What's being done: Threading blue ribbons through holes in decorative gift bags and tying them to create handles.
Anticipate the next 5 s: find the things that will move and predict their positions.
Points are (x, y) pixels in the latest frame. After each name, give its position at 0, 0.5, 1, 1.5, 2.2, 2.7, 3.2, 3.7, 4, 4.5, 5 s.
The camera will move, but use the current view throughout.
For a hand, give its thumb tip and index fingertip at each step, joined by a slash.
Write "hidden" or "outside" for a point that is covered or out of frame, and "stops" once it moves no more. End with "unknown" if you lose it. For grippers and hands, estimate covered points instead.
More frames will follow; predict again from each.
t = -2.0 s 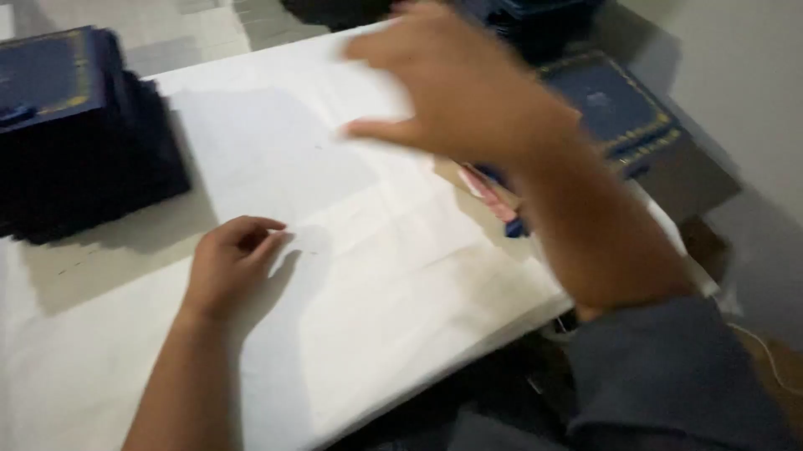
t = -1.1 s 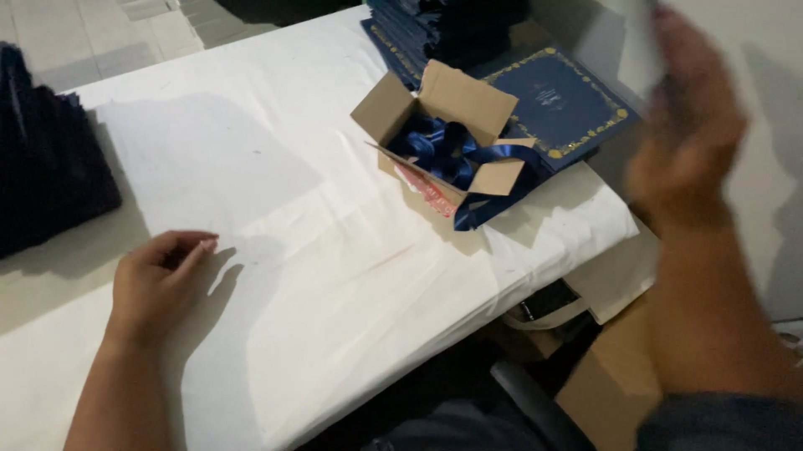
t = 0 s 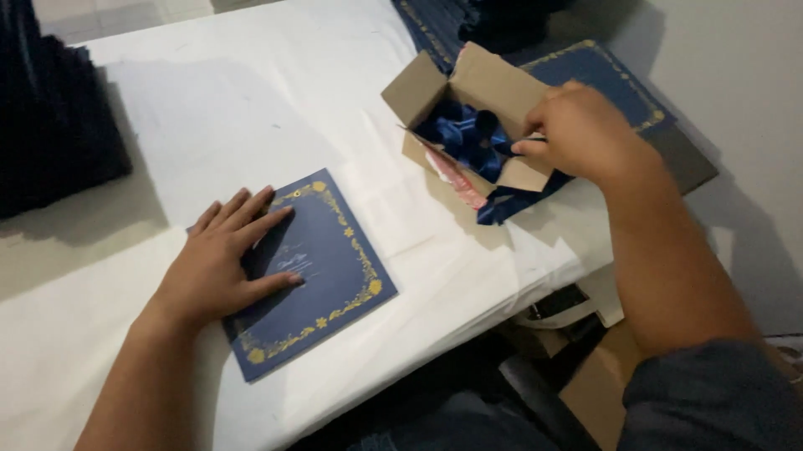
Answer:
blue satin ribbon: hidden (523, 126) (303, 45) (365, 209) (402, 208) (389, 211) (390, 211) (392, 210) (395, 209) stops
left hand: (297, 283)/(291, 208) (299, 284)/(293, 210) (292, 286)/(242, 174) (266, 245)/(263, 262) (295, 246)/(295, 253) (278, 230)/(279, 242) (261, 225)/(264, 219) (264, 226)/(249, 190) (261, 224)/(264, 215) (272, 229)/(270, 220) (268, 236)/(273, 227)
right hand: (517, 150)/(532, 139) (538, 118)/(538, 115) (313, 184)/(314, 188) (390, 196)/(408, 205) (264, 246)/(253, 217) (269, 245)/(256, 221) (272, 217)/(269, 207) (282, 213)/(279, 216) (278, 221)/(271, 219) (287, 223)/(280, 226) (289, 220)/(283, 224)

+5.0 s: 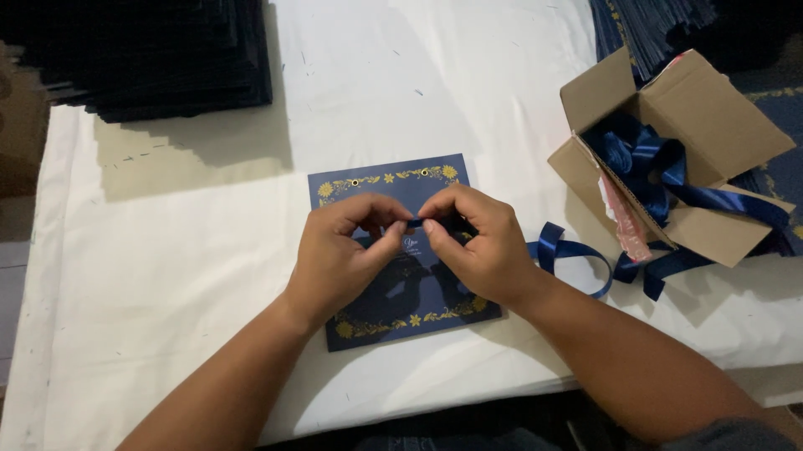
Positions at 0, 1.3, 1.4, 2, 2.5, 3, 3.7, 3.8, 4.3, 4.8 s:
navy gift bag with gold floral border: (401, 252) (401, 252) (401, 252) (401, 252) (399, 256) (399, 275) (435, 280) (437, 281) (444, 287) (444, 288)
blue satin ribbon: (565, 248) (561, 250) (560, 250) (567, 251) (586, 249) (568, 240) stops
left hand: (402, 226)/(410, 218) (400, 221)/(404, 225) (401, 220)/(407, 225) (386, 199)/(399, 174) (412, 189)/(417, 163) (410, 196)/(409, 178) (408, 187)/(432, 186) (414, 186)/(434, 185) (420, 201)/(430, 191) (420, 202)/(431, 191)
right hand: (430, 216)/(421, 218) (418, 217)/(413, 221) (416, 223)/(407, 221) (433, 198)/(431, 199) (460, 166)/(463, 169) (433, 194)/(436, 193) (440, 194)/(445, 198) (440, 193)/(445, 199) (433, 198)/(444, 205) (431, 200)/(442, 207)

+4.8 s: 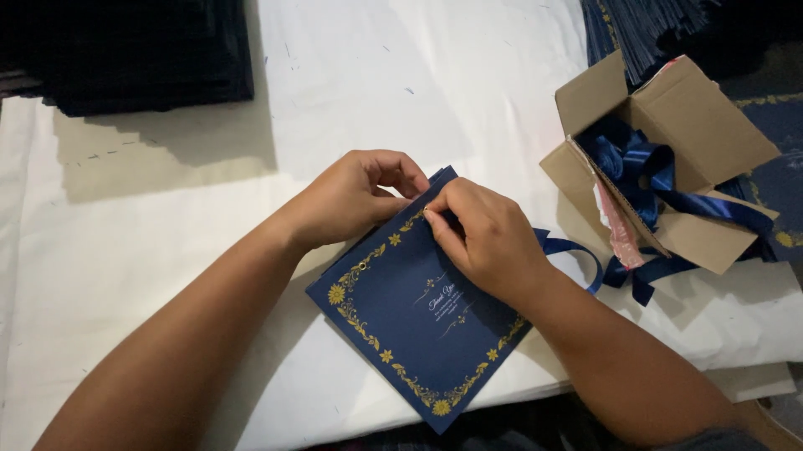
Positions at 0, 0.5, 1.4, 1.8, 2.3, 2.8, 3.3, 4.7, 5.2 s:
navy gift bag with gold floral border: (438, 296) (448, 309) (444, 301) (441, 309) (442, 303) (436, 314) stops
blue satin ribbon: (562, 244) (562, 243) (440, 159) (402, 159) (330, 197) (388, 236) (387, 206) (395, 192) (395, 188)
left hand: (414, 207)/(426, 196) (407, 199)/(421, 177) (453, 189)/(441, 186) (415, 105)/(422, 92) (236, 132)/(259, 108) (396, 236)/(384, 199) (386, 239)/(378, 206) (363, 226)/(365, 218) (351, 225)/(353, 216)
right hand: (427, 207)/(437, 213) (413, 231)/(433, 200) (447, 189)/(456, 158) (411, 221)/(426, 138) (477, 189)/(451, 163) (374, 252)/(359, 177) (386, 218)/(377, 185) (375, 227)/(370, 225) (381, 219)/(376, 223)

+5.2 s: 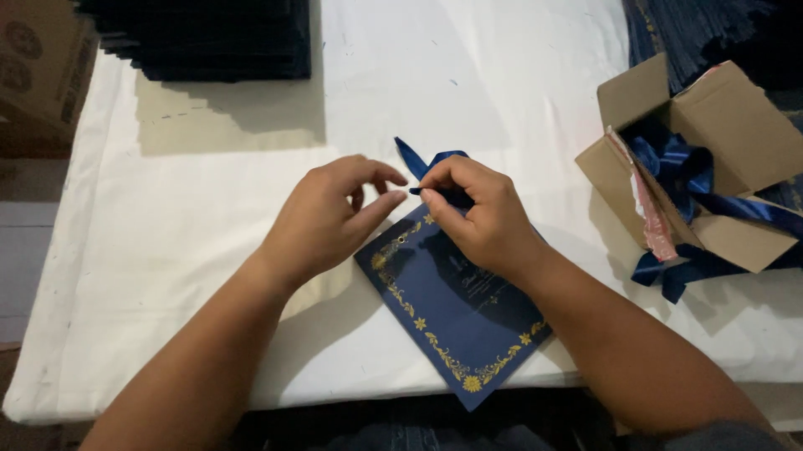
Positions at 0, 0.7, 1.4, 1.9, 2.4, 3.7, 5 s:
blue satin ribbon: (442, 159) (443, 160) (441, 163) (442, 162) (443, 162) (443, 159) (459, 144)
left hand: (398, 189)/(399, 184) (395, 196)/(398, 195) (406, 202)/(410, 192) (403, 205)/(412, 196) (405, 206)/(415, 196) (381, 231)/(372, 234) (397, 221)/(395, 227)
right hand: (426, 187)/(420, 191) (424, 195)/(419, 193) (424, 196)/(417, 192) (429, 198)/(420, 202) (425, 190)/(415, 202) (417, 203)/(416, 202) (411, 229)/(417, 230)

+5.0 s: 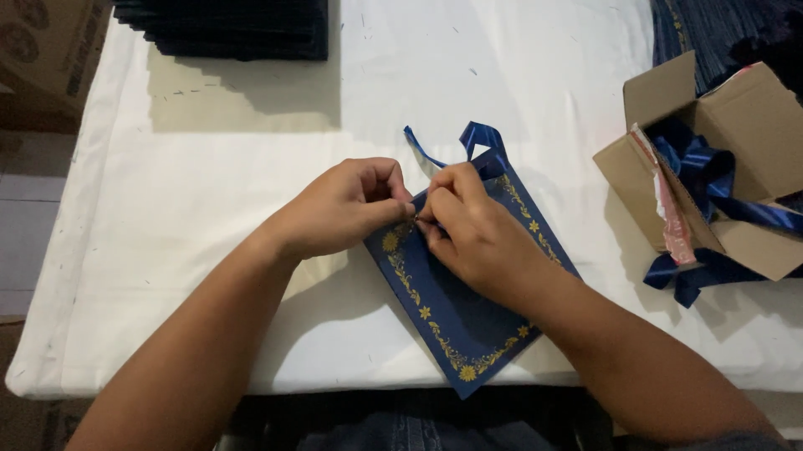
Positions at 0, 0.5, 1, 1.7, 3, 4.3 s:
navy gift bag with gold floral border: (474, 271) (473, 270) (484, 277) (475, 301) (444, 308) (436, 278)
blue satin ribbon: (482, 135) (488, 133) (497, 140) (433, 215) (449, 225) (428, 196)
left hand: (413, 212)/(410, 218) (405, 225)/(415, 220) (378, 155)/(367, 144) (397, 223)/(377, 234) (422, 185)/(394, 188) (418, 116)/(412, 106)
right hand: (426, 221)/(433, 222) (423, 222)/(433, 229) (399, 281)/(404, 177) (481, 179)/(487, 187) (469, 180)/(488, 181) (436, 112)/(439, 103)

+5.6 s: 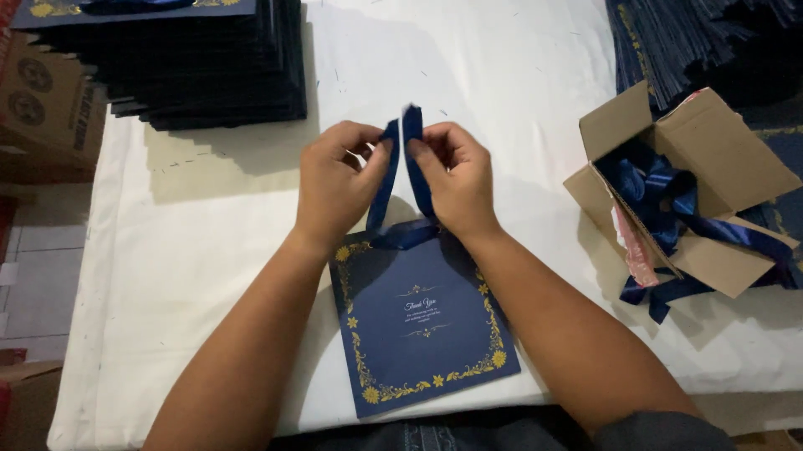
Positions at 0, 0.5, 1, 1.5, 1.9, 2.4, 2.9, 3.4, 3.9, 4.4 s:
navy gift bag with gold floral border: (422, 309) (420, 310) (420, 310) (420, 310) (420, 310) (420, 310) (405, 300) (398, 289) (402, 263) (405, 257)
blue satin ribbon: (405, 233) (404, 232) (403, 235) (401, 234) (401, 235) (402, 234) (392, 214) (381, 198) (393, 146) (397, 168)
left hand: (383, 139)/(389, 135) (387, 145)/(398, 146) (389, 142)/(397, 137) (397, 165)/(403, 148) (399, 175)/(403, 154) (399, 170)/(407, 162) (363, 123)/(375, 119) (344, 113)/(354, 109) (355, 116)/(365, 112) (386, 172)/(375, 89)
right hand: (411, 141)/(414, 143) (401, 150)/(409, 150) (395, 148)/(396, 151) (389, 167)/(399, 169) (390, 184)/(396, 177) (392, 180)/(401, 178) (393, 185)/(390, 173) (390, 188)/(398, 174) (389, 171)/(399, 172) (390, 159)/(399, 169)

